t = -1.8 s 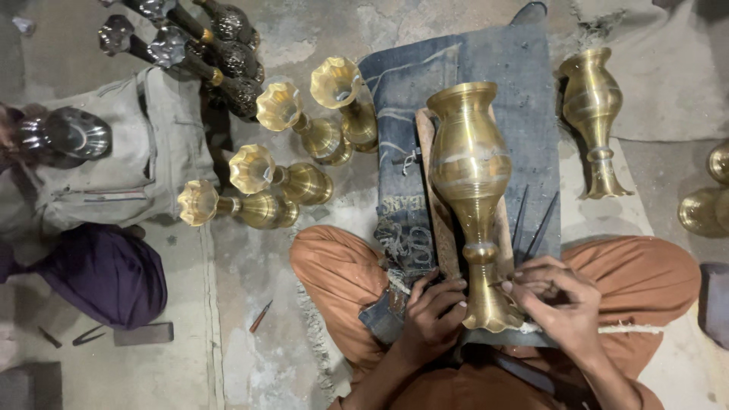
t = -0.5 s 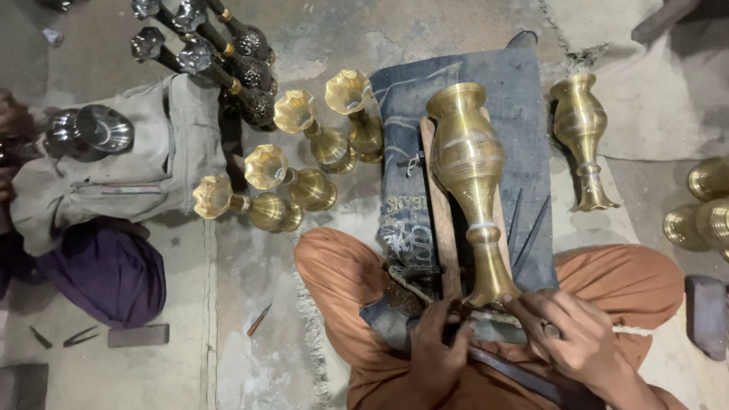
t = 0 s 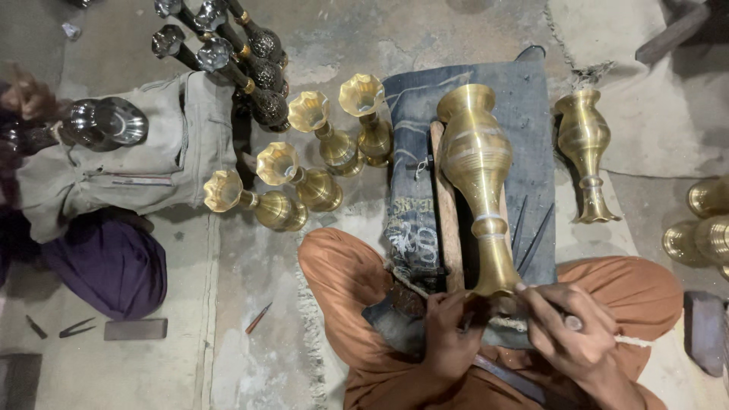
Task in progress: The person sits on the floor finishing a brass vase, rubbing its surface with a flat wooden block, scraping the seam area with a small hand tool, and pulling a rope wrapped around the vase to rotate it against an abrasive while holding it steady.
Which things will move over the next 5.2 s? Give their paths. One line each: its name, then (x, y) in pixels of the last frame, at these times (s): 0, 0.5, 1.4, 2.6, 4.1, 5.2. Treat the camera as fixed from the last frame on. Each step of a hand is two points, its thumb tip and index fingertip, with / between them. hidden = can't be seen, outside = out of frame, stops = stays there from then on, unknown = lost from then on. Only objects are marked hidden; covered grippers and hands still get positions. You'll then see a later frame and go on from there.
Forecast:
large brass vase: (481, 182) (474, 183) (475, 203) (478, 210) stops
small engraving tool with brass collar: (554, 311) (522, 312) (552, 345) (533, 295) (525, 289) (525, 299)
left hand: (486, 315)/(486, 297) (457, 305)/(459, 291) (467, 327)/(465, 308) (459, 331)/(463, 314) stops
right hand: (531, 299)/(525, 282) (505, 308)/(506, 290) (533, 344)/(540, 318) (519, 302)/(527, 286) (515, 297)/(521, 289) (516, 304)/(519, 296)

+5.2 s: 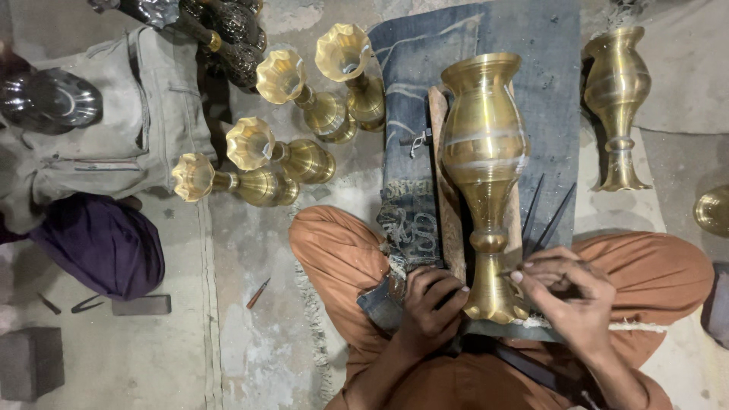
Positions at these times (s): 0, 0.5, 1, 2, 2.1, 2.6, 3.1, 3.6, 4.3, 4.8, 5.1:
large brass vase: (485, 179) (484, 176) (480, 164) (478, 158) (478, 162) (471, 161) (464, 166) (465, 168) (453, 175) stops
small engraving tool with brass collar: (533, 273) (532, 276) (538, 304) (526, 294) (523, 294) (533, 314) (541, 332) (524, 332) (529, 303) (506, 272) (503, 275)
left hand: (462, 307)/(465, 290) (460, 304)/(464, 287) (458, 288)/(458, 271) (482, 290)/(500, 277) (484, 295)/(504, 280) (469, 291)/(494, 281) (458, 300)/(488, 288) (463, 309)/(483, 291) (431, 310)/(471, 290) (431, 315)/(471, 295) (432, 316)/(475, 297)
right hand: (523, 279)/(528, 270) (523, 281)/(526, 275) (524, 319)/(509, 288) (505, 282)/(513, 278) (504, 284)/(507, 277) (512, 300)/(514, 280) (518, 329)/(518, 307) (490, 327)/(506, 302) (521, 300)/(535, 270) (495, 280)/(505, 257) (496, 280)/(504, 269)

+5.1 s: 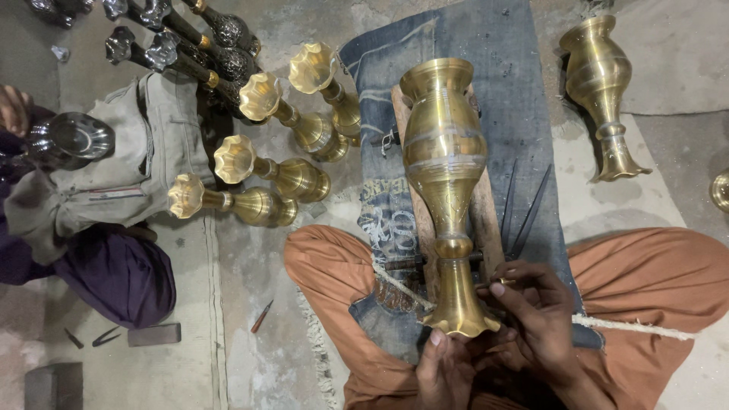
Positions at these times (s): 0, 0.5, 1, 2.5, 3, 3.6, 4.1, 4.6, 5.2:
large brass vase: (447, 186) (450, 185) (461, 180) (491, 182) (490, 181) (501, 181) (515, 179) (516, 178) (503, 179)
small engraving tool with brass collar: (508, 282) (510, 284) (549, 318) (609, 350) (609, 347) (576, 306) (578, 303) (579, 304) (628, 282)
left hand: (433, 330)/(481, 310) (436, 329)/(482, 306) (463, 326)/(488, 306) (475, 328)/(477, 318) (500, 353)/(477, 322) (487, 329)/(481, 320) (497, 334)/(490, 325) (495, 333)/(491, 323) (488, 342)/(486, 328)
right hand: (501, 289)/(509, 276) (508, 289)/(513, 279) (530, 337)/(525, 311) (564, 332)/(572, 320) (563, 329)/(572, 321) (563, 321)/(563, 296) (561, 333)/(556, 313) (558, 322)/(554, 309) (618, 292)/(632, 282)

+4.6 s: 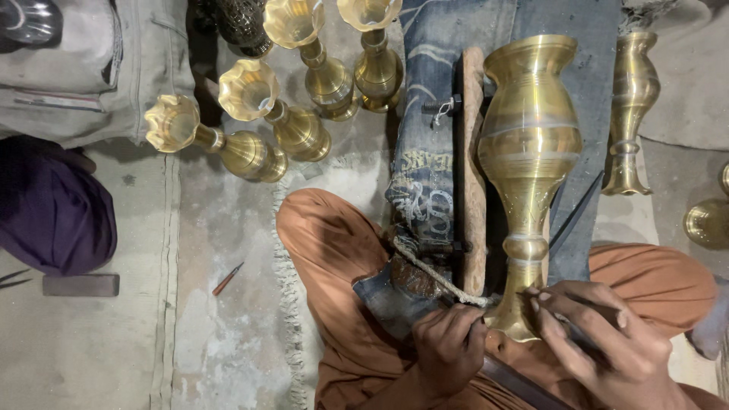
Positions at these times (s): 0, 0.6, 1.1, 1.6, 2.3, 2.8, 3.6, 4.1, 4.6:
large brass vase: (529, 177) (521, 176) (503, 176) (499, 180) (496, 179) (500, 179) (497, 179) (490, 178) (488, 176)
small engraving tool with brass collar: (575, 304) (613, 288) (589, 282) (553, 279) (536, 273) (534, 274) (531, 275) (529, 277) (525, 273)
left hand: (481, 321)/(479, 311) (478, 330)/(480, 317) (466, 327)/(464, 312) (467, 322)/(467, 309) (463, 319)/(467, 307) (464, 316)/(468, 309) (460, 319)/(465, 308) (454, 321)/(458, 305) (450, 314)/(455, 303)
right hand: (550, 318)/(552, 306) (602, 296)/(617, 289) (571, 287)/(588, 274) (538, 288)/(553, 268) (525, 280)/(537, 272) (529, 284)/(540, 275) (528, 284)/(538, 277) (522, 285)/(535, 270) (520, 283)/(531, 274)

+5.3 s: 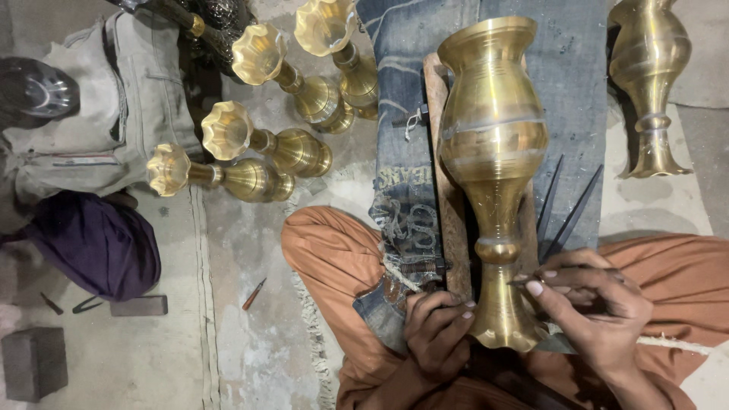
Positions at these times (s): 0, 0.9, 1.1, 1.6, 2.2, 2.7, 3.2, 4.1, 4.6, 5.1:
large brass vase: (494, 172) (492, 172) (493, 171) (493, 173) (504, 158) (516, 157) (517, 156) (505, 157) (482, 161) (468, 164)
small engraving tool with brass collar: (544, 277) (541, 277) (542, 280) (544, 291) (609, 274) (573, 260) (574, 254) (552, 244) (530, 244) (516, 248)
left hand: (465, 326)/(467, 311) (466, 328)/(466, 310) (465, 329)/(466, 311) (467, 330)/(468, 311) (493, 328)/(503, 310) (494, 316)/(496, 313) (497, 318)/(495, 313) (483, 315)/(485, 308) (465, 307)/(460, 306) (445, 307)/(447, 305)
right hand: (536, 286)/(548, 278) (536, 285)/(546, 280) (537, 289)/(547, 282) (543, 300)/(550, 292) (590, 289)/(600, 261) (549, 280)/(544, 259) (545, 281)/(545, 259) (541, 281)/(533, 263) (514, 282)/(506, 267) (510, 281)/(502, 266)

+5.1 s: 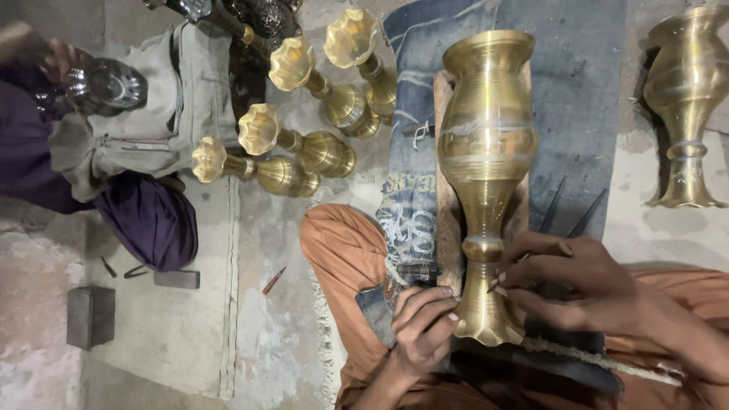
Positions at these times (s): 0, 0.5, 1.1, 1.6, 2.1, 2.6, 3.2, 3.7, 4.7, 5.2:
large brass vase: (487, 178) (481, 179) (487, 176) (502, 174) (501, 175) (493, 177) (489, 178) (486, 177) (495, 198) (489, 206)
small engraving tool with brass collar: (526, 266) (528, 259) (533, 264) (547, 266) (541, 266) (542, 258) (539, 260) (538, 251) (562, 321) (556, 334)
left hand: (450, 318)/(452, 316) (446, 315)/(448, 315) (457, 309)/(455, 311) (469, 317)/(468, 314) (467, 315)/(466, 316) (465, 315)/(460, 316) (458, 313)/(456, 315) (469, 316)/(473, 309) (472, 347)/(477, 330) (463, 357)/(464, 337)
right hand: (517, 299)/(510, 283) (516, 300)/(512, 287) (510, 293)/(508, 271) (522, 293)/(520, 271) (521, 296)/(520, 278) (516, 296)/(513, 281) (519, 294)/(521, 281) (523, 279)/(525, 268) (541, 313)/(563, 302) (533, 325)/(554, 319)

